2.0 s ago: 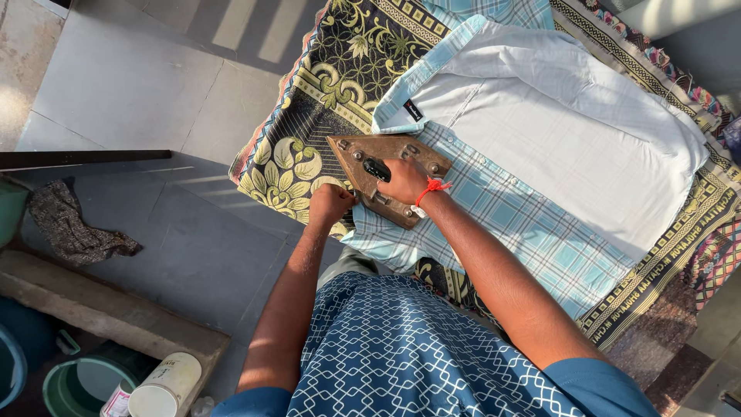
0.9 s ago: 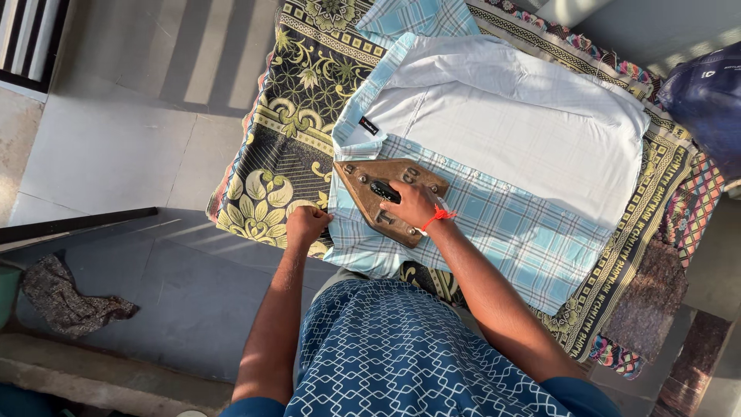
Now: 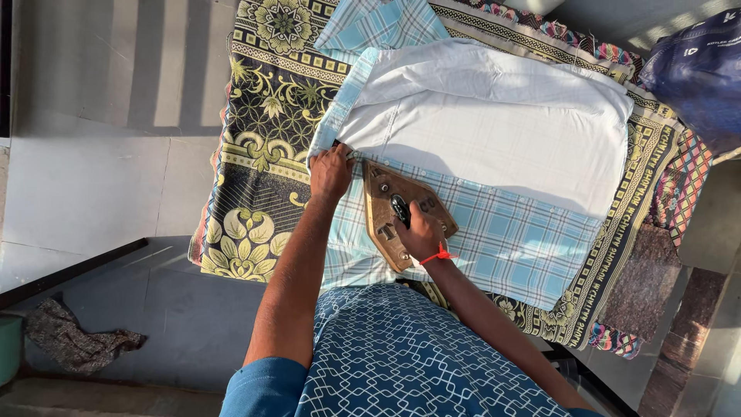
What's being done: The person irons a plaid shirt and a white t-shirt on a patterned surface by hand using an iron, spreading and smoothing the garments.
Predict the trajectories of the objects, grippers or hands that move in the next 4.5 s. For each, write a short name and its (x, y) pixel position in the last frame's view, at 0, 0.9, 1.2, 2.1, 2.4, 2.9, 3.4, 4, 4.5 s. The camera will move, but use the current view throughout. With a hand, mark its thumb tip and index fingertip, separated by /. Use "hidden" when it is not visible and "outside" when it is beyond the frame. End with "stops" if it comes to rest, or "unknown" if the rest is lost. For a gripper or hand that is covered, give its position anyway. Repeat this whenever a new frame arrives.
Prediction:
brass iron with black handle: (403, 214) (401, 235) (392, 227) (376, 210) (384, 215) (432, 248) (426, 221) (443, 240) (454, 240)
light blue plaid shirt: (469, 162) (472, 159) (469, 157) (467, 156) (468, 158) (462, 159) (469, 169) (466, 177) (466, 177)
left hand: (354, 160)/(346, 150) (320, 239)/(314, 243) (321, 240)/(313, 245) (328, 241)/(310, 242) (329, 245)/(308, 237) (321, 248)/(305, 234) (324, 244)/(308, 229) (376, 263)/(376, 247) (398, 283)/(400, 271)
right hand: (393, 219)/(408, 216) (401, 243)/(405, 233) (389, 232)/(394, 222) (370, 212)/(375, 200) (377, 222)/(388, 214) (425, 255)/(433, 246) (417, 220)/(426, 221) (437, 233)/(446, 240) (448, 238)/(456, 251)

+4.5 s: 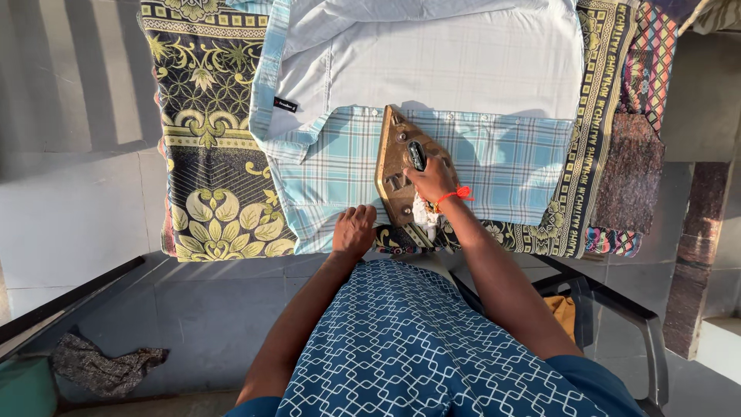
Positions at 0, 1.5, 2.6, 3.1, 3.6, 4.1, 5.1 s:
brass iron with black handle: (412, 169) (447, 190) (480, 197) (497, 172) (515, 198) (548, 145) (506, 201)
left hand: (373, 228)/(371, 216) (360, 225)/(356, 228) (363, 228)/(361, 230) (365, 221)/(365, 224) (358, 235)/(356, 227) (357, 236)/(356, 227) (369, 237)/(364, 236)
right hand: (406, 169)/(417, 179) (447, 189)/(453, 191) (478, 194)/(481, 203) (494, 170)/(496, 183) (517, 190)/(531, 176) (556, 137)/(554, 148) (511, 215)/(510, 204)

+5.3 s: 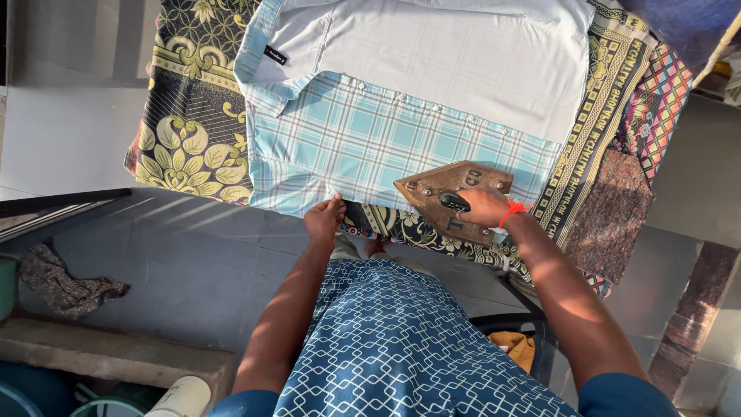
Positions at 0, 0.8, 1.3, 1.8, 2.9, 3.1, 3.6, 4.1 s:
brass iron with black handle: (457, 202) (401, 192) (472, 182) (476, 175) (498, 205) (519, 214) (571, 166) (509, 215)
light blue plaid shirt: (413, 90) (415, 97) (424, 99) stops
left hand: (339, 195)/(343, 203) (333, 196)/(336, 205) (342, 202)/(344, 212) (382, 199)/(377, 208) (382, 194)/(364, 207) (381, 197)/(362, 213) (382, 199)/(364, 209) (382, 204)/(365, 214)
right hand: (459, 218)/(464, 207) (385, 206)/(406, 193) (462, 171)/(476, 182) (468, 160)/(483, 176) (494, 199)/(511, 205) (520, 206)/(530, 210) (585, 158)/(583, 171) (513, 213)/(523, 211)

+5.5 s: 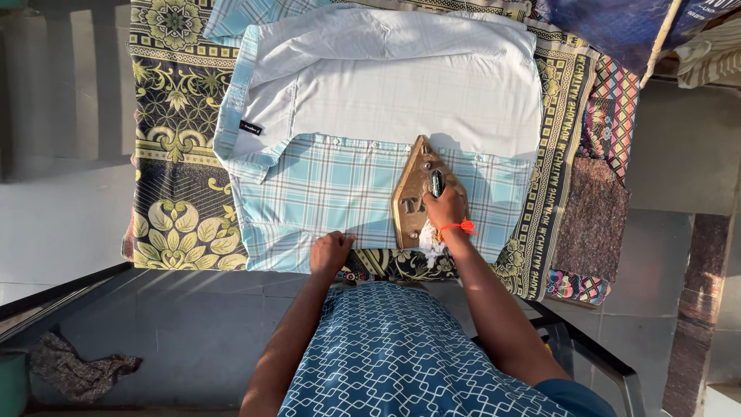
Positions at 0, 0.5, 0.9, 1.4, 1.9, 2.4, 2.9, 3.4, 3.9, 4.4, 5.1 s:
brass iron with black handle: (427, 195) (420, 208) (403, 192) (409, 198) (481, 209) (506, 171) (465, 219) (449, 225) (449, 225) (449, 225) (432, 219)
left hand: (354, 236)/(342, 249) (290, 210)/(282, 210) (285, 212)/(271, 207) (295, 222)/(273, 202) (296, 223)/(271, 207) (293, 219)/(270, 201) (271, 217)/(259, 208) (263, 217)/(249, 216) (263, 223)/(246, 217) (262, 226)/(245, 222) (240, 226)/(233, 233)
right hand: (427, 191)/(435, 196) (417, 208)/(424, 214) (398, 190)/(406, 196) (402, 195)/(412, 194) (490, 206)/(500, 200) (517, 170)/(519, 178) (468, 222)/(477, 220) (465, 200)/(462, 215) (523, 169)/(535, 170) (529, 168)/(539, 168) (418, 226)/(433, 222)

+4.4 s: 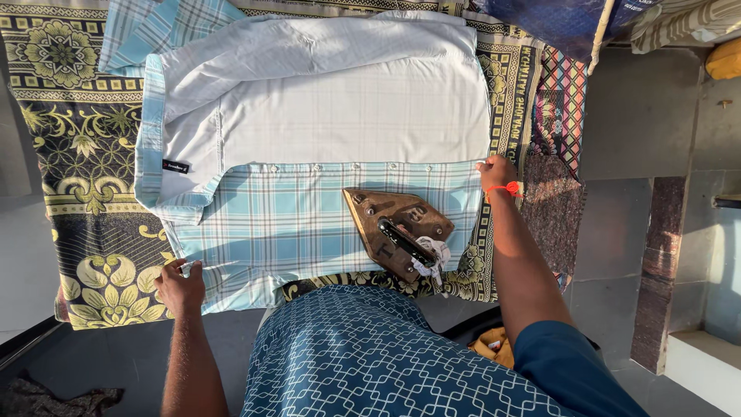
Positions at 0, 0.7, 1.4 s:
brass iron with black handle: (398, 233) (381, 228) (325, 210)
light blue plaid shirt: (318, 162) (303, 161) (315, 163)
left hand: (201, 263)/(183, 262) (177, 267)/(172, 275) (176, 261)/(180, 265)
right hand: (472, 163)/(482, 162) (363, 244)/(378, 237) (313, 233)/(325, 223)

